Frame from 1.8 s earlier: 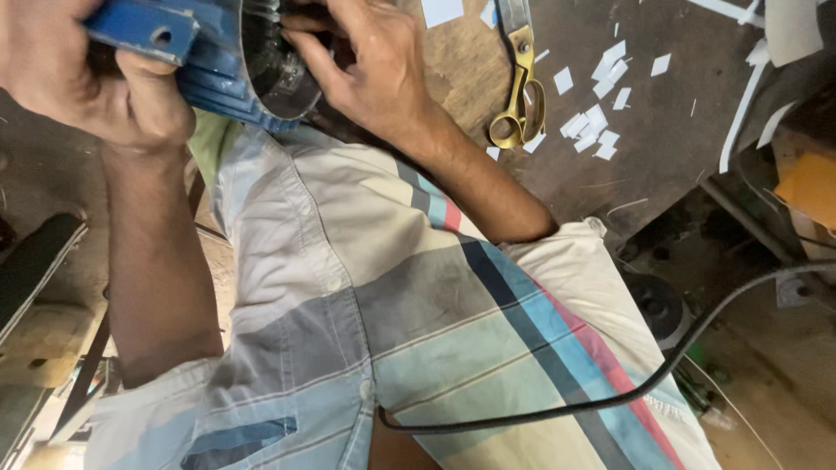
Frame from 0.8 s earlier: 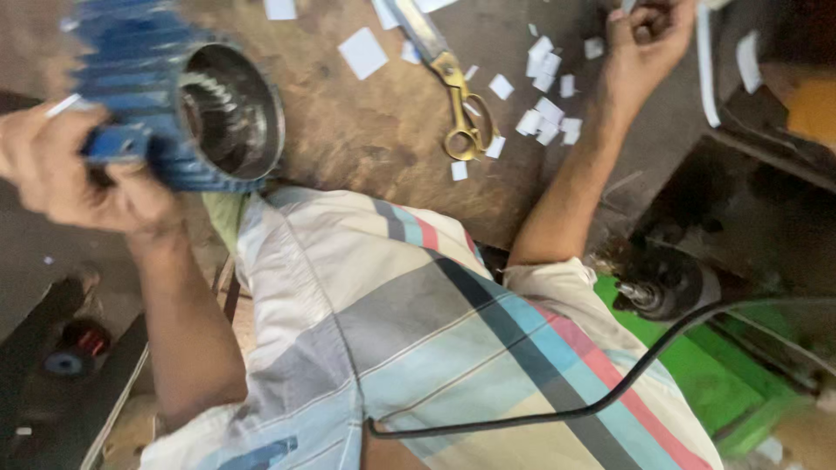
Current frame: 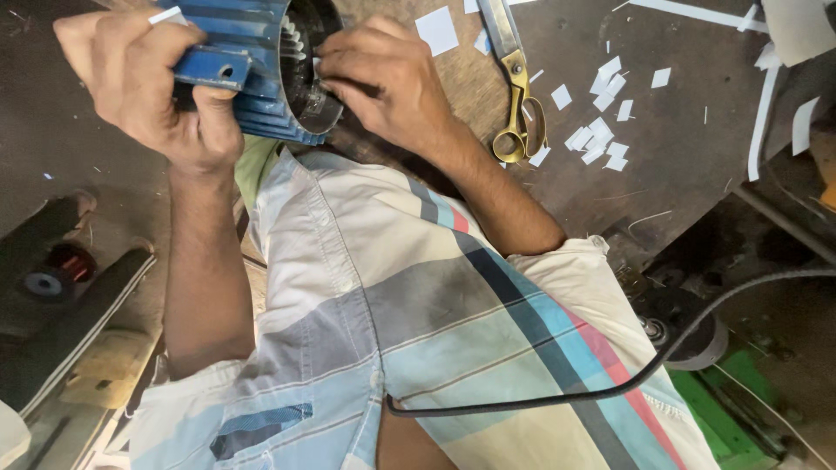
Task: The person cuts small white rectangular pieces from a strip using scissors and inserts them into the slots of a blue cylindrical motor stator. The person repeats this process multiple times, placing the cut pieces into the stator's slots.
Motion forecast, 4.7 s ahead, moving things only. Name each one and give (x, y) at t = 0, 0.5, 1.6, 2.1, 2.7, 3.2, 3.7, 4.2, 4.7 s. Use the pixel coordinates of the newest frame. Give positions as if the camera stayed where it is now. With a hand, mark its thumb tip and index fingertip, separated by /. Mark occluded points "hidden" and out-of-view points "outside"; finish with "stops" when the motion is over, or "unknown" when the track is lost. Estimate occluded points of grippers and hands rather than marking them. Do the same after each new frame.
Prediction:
blue finned motor stator: (255, 65) (257, 76) (271, 84) (309, 79) (349, 73) (370, 10) (425, 6) (445, 12) (469, 14)
small white insulation piece: (166, 16) hidden hidden hidden hidden outside outside (321, 8) (332, 3)
left hand: (238, 69)/(200, 37) (234, 70)/(209, 31) (241, 65)/(217, 32) unknown
right hand: (329, 91)/(328, 71) (340, 88)/(308, 51) (336, 66)/(334, 66) (323, 60)/(329, 59) (367, 83)/(373, 59) (429, 47)/(432, 28) (465, 71)/(467, 50) (493, 75)/(495, 50) (529, 90)/(537, 70)

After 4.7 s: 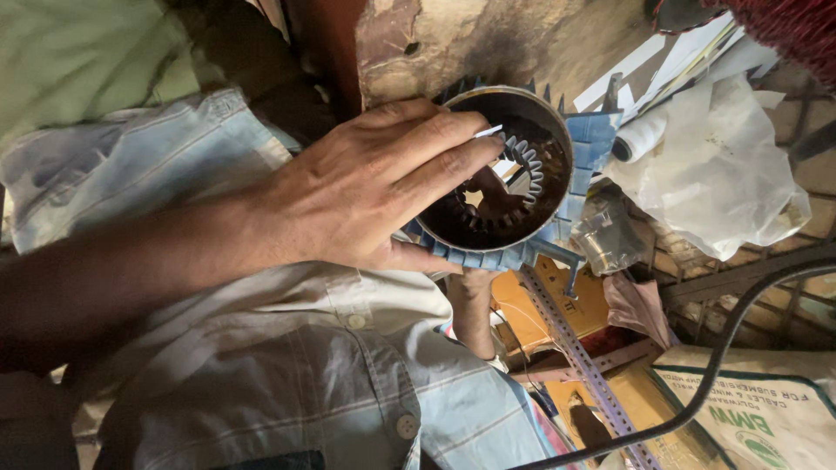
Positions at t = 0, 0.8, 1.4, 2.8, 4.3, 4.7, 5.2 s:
blue finned motor stator: (509, 180) (512, 179) (510, 173) (733, 409) stops
brass-handled scissors: (522, 241) (522, 241) (522, 241) (522, 241) (522, 241) (489, 191) (423, 214)
wide white insulation strip: hidden hidden hidden hidden (536, 231) (544, 212) (551, 177)
small white insulation piece: (489, 131) (496, 122) (492, 124) (401, 52) (505, 176) (508, 159) (517, 120)
left hand: (449, 282)/(483, 140) (446, 267)/(487, 128) (446, 272)/(489, 133) (442, 42)/outside (492, 190)/(514, 159) (493, 175)/(516, 141) (502, 137)/(528, 101)
right hand: (475, 219)/(479, 200) (563, 230)/(500, 163) (507, 219)/(500, 191) unknown

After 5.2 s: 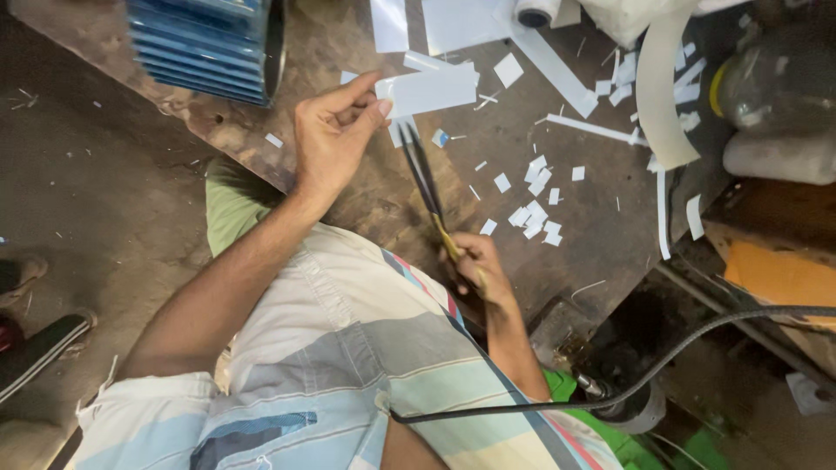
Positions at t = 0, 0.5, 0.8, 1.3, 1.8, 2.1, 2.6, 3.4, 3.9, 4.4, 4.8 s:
brass-handled scissors: (436, 215) (414, 198) (411, 199) (411, 200) (438, 194) (471, 200) (428, 202) (426, 206) (419, 196) stops
wide white insulation strip: (428, 90) (429, 101) (424, 102) (414, 105) (424, 102) (424, 102) (424, 102) (428, 100) (427, 102) stops
small white insulation piece: (385, 90) (387, 102) (384, 104) (381, 109) (344, 69) (363, 89) (394, 121) (402, 98) (400, 99) (393, 102) (392, 103)
left hand: (384, 108)/(379, 74) (387, 118)/(379, 86) (385, 121)/(379, 87) (383, 124)/(375, 94) (345, 83)/(340, 49) (342, 89)/(357, 70) (385, 120)/(398, 104) (396, 109)/(392, 84) (395, 112)/(392, 84) stops
right hand: (457, 260)/(445, 260) (425, 238)/(416, 242) (410, 241)/(417, 245) (402, 238)/(416, 249) (428, 223)/(442, 237) (475, 228)/(470, 247) (441, 227)/(434, 252) (423, 242)/(429, 261) (430, 234)/(419, 246) (404, 234)/(417, 248) (406, 233)/(421, 250)

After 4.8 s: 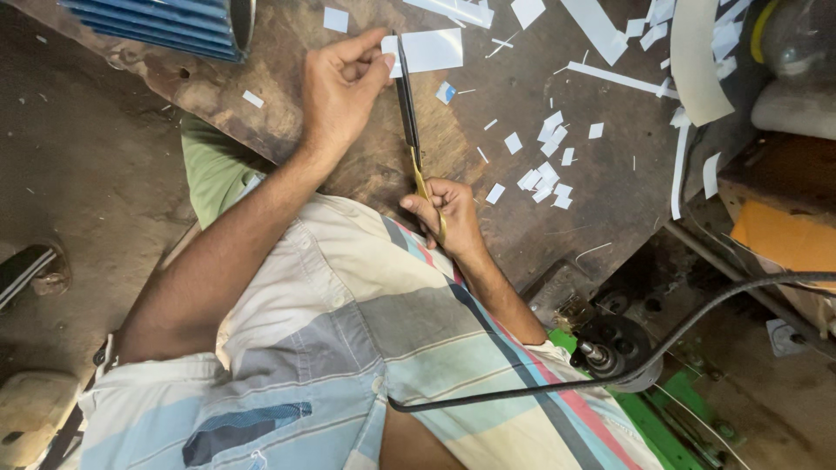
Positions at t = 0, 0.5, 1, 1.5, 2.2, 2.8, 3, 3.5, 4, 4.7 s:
brass-handled scissors: (414, 157) (450, 183) (432, 159) (426, 169) (425, 159) (421, 158) (419, 162) (444, 179) (441, 166) (435, 172)
wide white insulation strip: (426, 51) (432, 41) (432, 41) (431, 37) (434, 45) (430, 47) (427, 51) (448, 47) (448, 47) (435, 44)
small white insulation piece: (389, 47) (395, 41) (400, 35) (406, 28) (407, 36) (402, 38) (400, 41) hidden hidden hidden
small white insulation piece: hidden (373, 28) (366, 11) hidden hidden hidden hidden hidden hidden hidden
left hand: (386, 56)/(381, 24) (358, 47)/(373, 23) (392, 61)/(406, 46) (402, 45)/(393, 9) (403, 50)/(396, 17) (398, 52)/(395, 24) (398, 57)/(393, 29) (378, 33)/(385, 13) (396, 88)/(423, 63) (415, 46)/(414, 10)
right hand: (407, 198)/(422, 216) (491, 213)/(456, 237) (433, 195)/(436, 219) (422, 211)/(429, 227) (439, 204)/(421, 213) (409, 199)/(420, 213) (407, 199)/(420, 215) (468, 213)/(444, 233) (456, 197)/(436, 219) (427, 212)/(433, 230)

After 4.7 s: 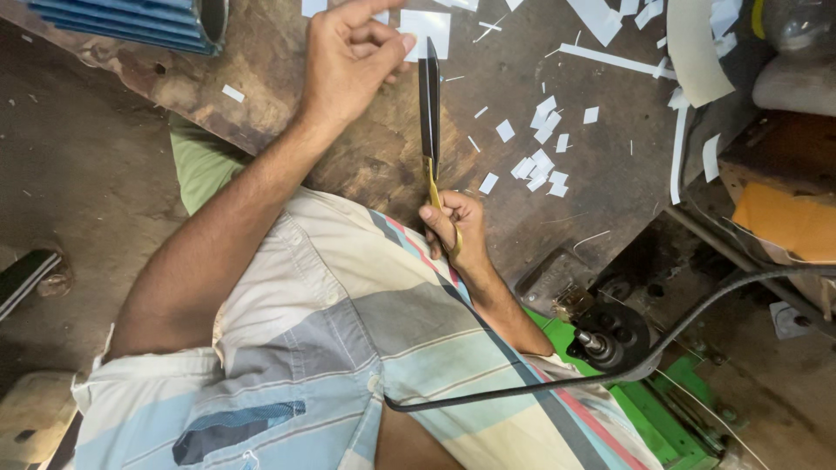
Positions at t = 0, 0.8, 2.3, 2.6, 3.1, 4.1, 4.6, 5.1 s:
wide white insulation strip: (426, 34) (428, 43) (437, 40) (437, 40) (425, 43) (424, 39) (423, 51) (418, 58)
left hand: (405, 37)/outside (407, 47)/(405, 13) (402, 62)/(411, 53) (407, 73)/(417, 61) (409, 46)/(410, 29) (412, 41)/(410, 13) (412, 55)/(410, 23) (412, 58)/(410, 30)
right hand: (422, 206)/(429, 224) (438, 204)/(420, 212) (466, 204)/(433, 226) (448, 196)/(426, 216) (417, 213)/(422, 227) (439, 210)/(418, 215) (409, 201)/(415, 210) (409, 197)/(422, 214)

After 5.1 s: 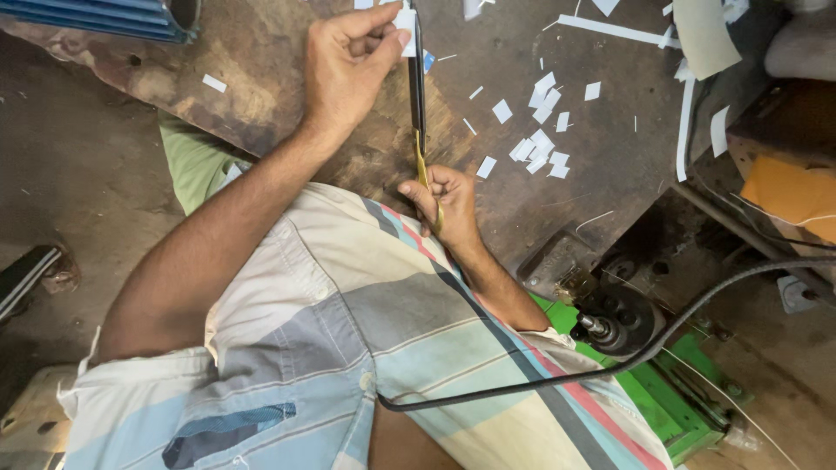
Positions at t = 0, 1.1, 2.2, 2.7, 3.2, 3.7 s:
blue finned motor stator: (104, 13) (104, 13) (150, 21) (191, 68) (245, 91) (239, 96)
brass-handled scissors: (419, 141) (485, 109) stops
small white insulation piece: hidden (303, 31) (177, 28) outside outside hidden
small white insulation piece: hidden hidden (311, 14) (315, 90) (308, 95) (280, 93)
left hand: (402, 33)/(399, 2) (307, 68)/(311, 35) (223, 93)/(188, 36) (262, 145)/outside (272, 167)/(204, 6) (259, 178)/outside
right hand: (405, 183)/(419, 200) outside (329, 6)/outside (302, 98)/(299, 78) (316, 104)/(317, 94) (294, 95)/(299, 91)

